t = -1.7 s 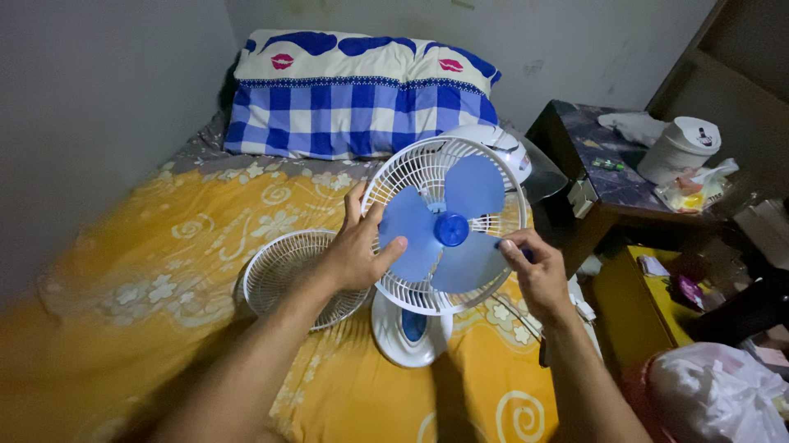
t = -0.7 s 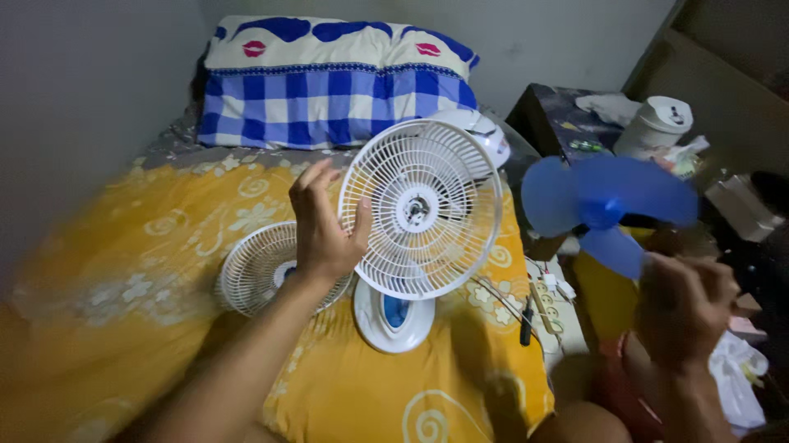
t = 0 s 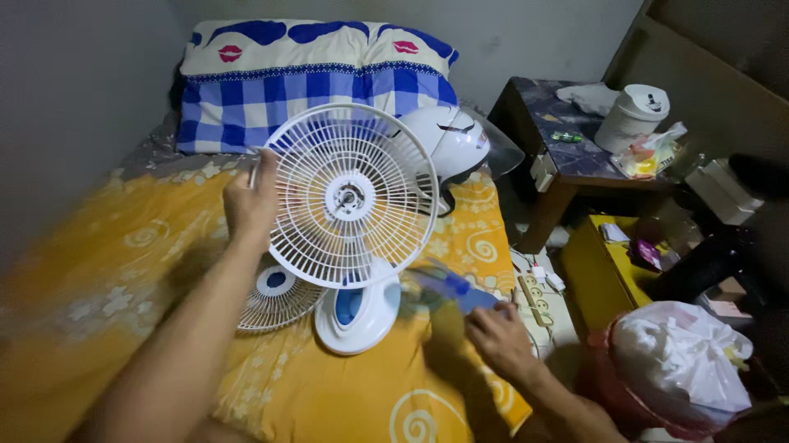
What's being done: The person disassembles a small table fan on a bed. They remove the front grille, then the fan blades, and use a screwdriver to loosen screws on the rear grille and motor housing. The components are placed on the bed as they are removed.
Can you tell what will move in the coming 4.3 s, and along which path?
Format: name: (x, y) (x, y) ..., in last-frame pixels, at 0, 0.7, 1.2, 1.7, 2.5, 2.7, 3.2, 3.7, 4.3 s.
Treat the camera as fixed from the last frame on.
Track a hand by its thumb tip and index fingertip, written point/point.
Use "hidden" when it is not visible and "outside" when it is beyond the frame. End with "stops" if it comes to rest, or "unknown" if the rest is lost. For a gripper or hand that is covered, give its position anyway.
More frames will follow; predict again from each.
blue three-blade fan propeller: (454, 288) (423, 295) (407, 308) stops
black-handled screwdriver: (506, 314) (506, 314) (506, 314) (506, 314) (506, 314) (511, 301) (502, 300) (455, 227) (359, 221)
left hand: (267, 153)/(273, 186) (248, 158)/(272, 177) (250, 168)/(287, 176) (258, 173)/(295, 184) (256, 210)/(287, 201) (257, 207)/(290, 201) (248, 209)/(282, 202) (247, 207)/(286, 203) (250, 170)/(279, 166)
right hand: (474, 336)/(468, 328) (455, 317)/(464, 294) (428, 356)/(428, 327) (441, 249)/(450, 236) (512, 271)/(510, 272) (514, 310)/(522, 303) (510, 305)/(525, 308) (478, 231)/(487, 224) (426, 227)/(436, 209)

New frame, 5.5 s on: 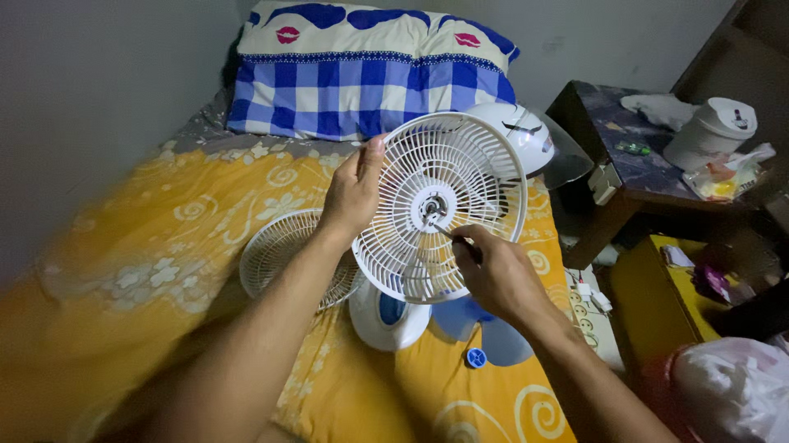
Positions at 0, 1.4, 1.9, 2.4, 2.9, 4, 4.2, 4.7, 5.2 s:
black-handled screwdriver: (454, 237) (441, 233) (439, 239) (445, 237) (437, 234) (429, 236) (432, 234) (435, 243) (430, 237)
right hand: (457, 249)/(455, 235) (447, 239)/(444, 235) (448, 257)/(440, 236) (449, 236)/(452, 256) (445, 251)/(440, 237) (446, 257)/(441, 239) (454, 254)/(456, 240) (444, 244)/(441, 263) (446, 252)/(444, 235)

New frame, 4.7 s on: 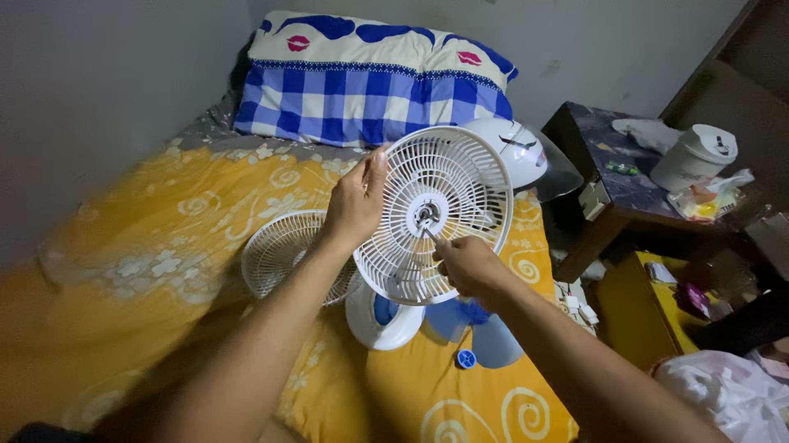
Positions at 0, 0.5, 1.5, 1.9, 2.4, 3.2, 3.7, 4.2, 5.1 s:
left hand: (379, 156)/(386, 148) (382, 154)/(385, 148) (374, 156)/(379, 151) (372, 158)/(377, 156) (370, 158)/(374, 154) (376, 158)/(381, 152) (367, 158)/(371, 163) (364, 157)/(366, 159) (364, 156)/(366, 156)
right hand: (440, 247)/(437, 265) (443, 254)/(442, 237) (439, 258)/(440, 240) (442, 247)/(436, 257) (436, 255)/(430, 240) (440, 255)/(439, 245) (443, 245)/(443, 248) (441, 263)/(430, 238) (434, 257)/(438, 237)

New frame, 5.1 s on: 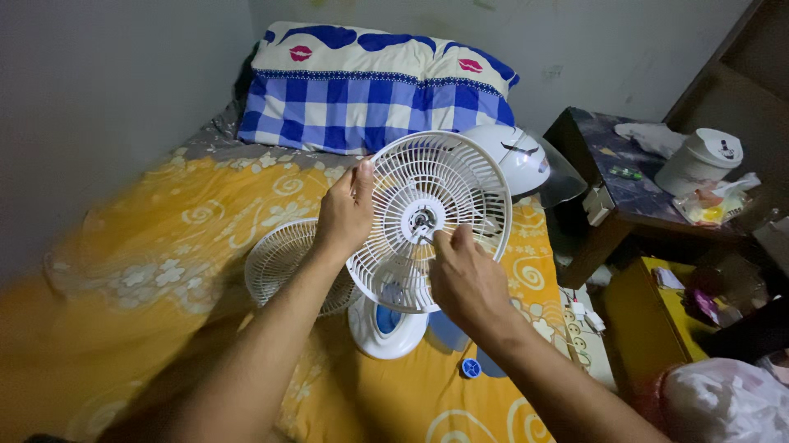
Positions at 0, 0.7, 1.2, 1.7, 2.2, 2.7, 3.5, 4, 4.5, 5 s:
white rear fan grille with open center: (425, 220) (427, 220) (426, 219) (425, 221) (425, 222) (426, 221) (415, 217) (412, 217) (416, 171) (434, 189)
black-handled screwdriver: (430, 241) (432, 242) (439, 245) (455, 257) hidden hidden (512, 255) (506, 249) (527, 213) (552, 227)
left hand: (368, 166)/(370, 165) (367, 165)/(371, 165) (367, 165)/(371, 165) (367, 166)/(369, 166) (362, 167)/(365, 171) (363, 165)/(366, 171) (338, 174)/(353, 179) (328, 176)/(342, 177) (309, 115)/(340, 131) (330, 130)/(364, 150)
right hand: (438, 266)/(443, 246) (436, 262)/(444, 245) (447, 265)/(419, 232) (460, 276)/(437, 240) (518, 311)/(512, 278) (512, 379)/(497, 334) (495, 252)/(485, 257) (487, 248)/(485, 256) (506, 211)/(505, 227) (529, 228)/(525, 237)

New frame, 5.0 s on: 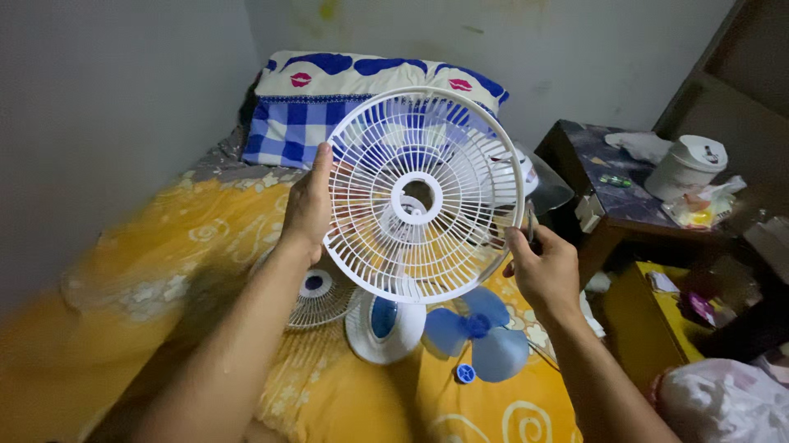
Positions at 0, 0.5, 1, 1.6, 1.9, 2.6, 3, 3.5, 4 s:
blue three-blade fan propeller: (477, 326) (477, 326) (477, 326) (477, 326) (484, 321) (477, 336) (478, 362) (476, 368) (470, 387)
white rear fan grille with open center: (419, 197) (534, 218) (537, 297) (560, 311) (581, 308) (558, 295) (519, 286) (498, 280) (490, 274)
black-handled screwdriver: (531, 229) (612, 277) (618, 283) hidden hidden (641, 352) (589, 334) (563, 315) (492, 310)
left hand: (320, 146)/(354, 164) (443, 228)/(446, 191) (444, 282)/(481, 289) (464, 288)/(497, 262) (481, 310)/(473, 266) (484, 348)/(465, 294) (479, 381)/(473, 317) (476, 355)/(466, 303) (414, 299)/(421, 293)
right hand: (510, 231)/(508, 240) (646, 245)/(589, 265) (594, 283)/(584, 265) (627, 283)/(604, 285) (666, 315)/(647, 304) (624, 331)/(615, 318) (586, 319)/(576, 316) (555, 314)/(560, 317) (483, 322)/(490, 303)

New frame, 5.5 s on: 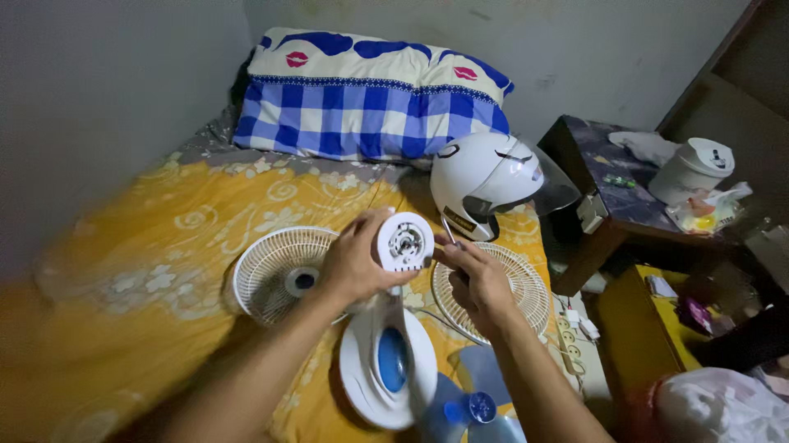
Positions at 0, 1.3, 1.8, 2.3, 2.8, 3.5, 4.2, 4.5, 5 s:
white and blue fan base with motor: (391, 335) (391, 345) (387, 345) stops
black-handled screwdriver: (449, 234) (452, 277) (452, 278) (446, 275) (442, 276) (442, 272) (446, 279) (448, 276) (439, 275)
left hand: (409, 277)/(385, 210) (425, 293)/(421, 226) (424, 279)/(428, 228) (410, 275)/(426, 228) (420, 295)/(430, 230) (407, 274)/(425, 227) (428, 285)/(432, 270) (433, 275)/(433, 268) (432, 277)/(435, 270)
right hand: (451, 250)/(437, 238) (449, 280)/(450, 272) (448, 283)/(459, 281) (455, 272)/(456, 282) (452, 298)/(407, 285) (445, 272)/(459, 271) (440, 297)/(460, 250) (463, 262)/(475, 310) (472, 295)/(458, 280)

